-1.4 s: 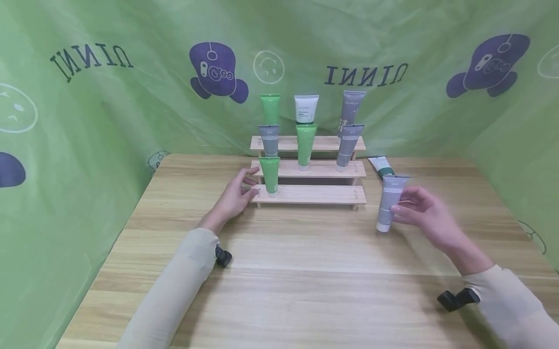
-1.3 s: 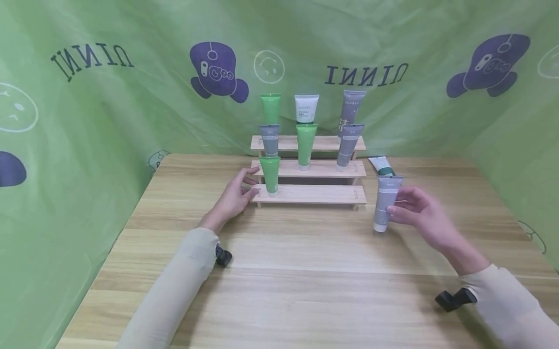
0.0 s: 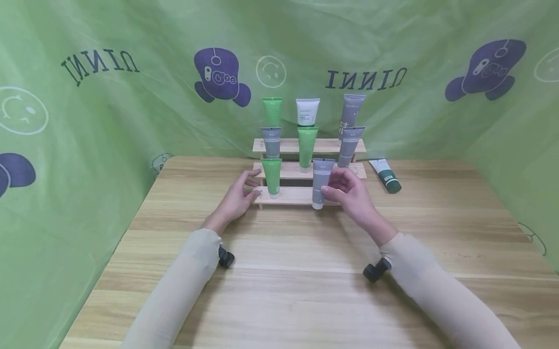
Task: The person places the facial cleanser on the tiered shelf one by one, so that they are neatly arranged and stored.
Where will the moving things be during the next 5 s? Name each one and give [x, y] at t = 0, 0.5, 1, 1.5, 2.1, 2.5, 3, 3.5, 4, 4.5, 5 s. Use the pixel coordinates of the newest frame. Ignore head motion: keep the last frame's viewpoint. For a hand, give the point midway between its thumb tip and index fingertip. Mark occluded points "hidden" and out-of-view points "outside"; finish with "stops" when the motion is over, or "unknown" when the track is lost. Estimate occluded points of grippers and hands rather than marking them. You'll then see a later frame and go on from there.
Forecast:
gray facial cleanser tube: [321, 182] [309, 177] stops
right hand: [326, 182] [314, 175] [311, 176] [311, 178] [313, 178] [319, 180] [337, 186] [363, 197] [394, 203] [422, 189] [418, 170]

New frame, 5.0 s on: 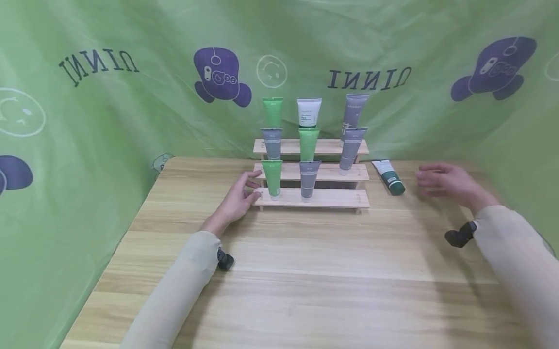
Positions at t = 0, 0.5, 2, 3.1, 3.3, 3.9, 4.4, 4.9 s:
white and dark green cleanser tube: [389, 176] [389, 176] [387, 177] [392, 180] [393, 181] [396, 184] [393, 189] [375, 192]
right hand: [422, 171] [410, 167] [393, 173] [398, 177] [398, 177] [403, 181] [400, 185] [383, 189]

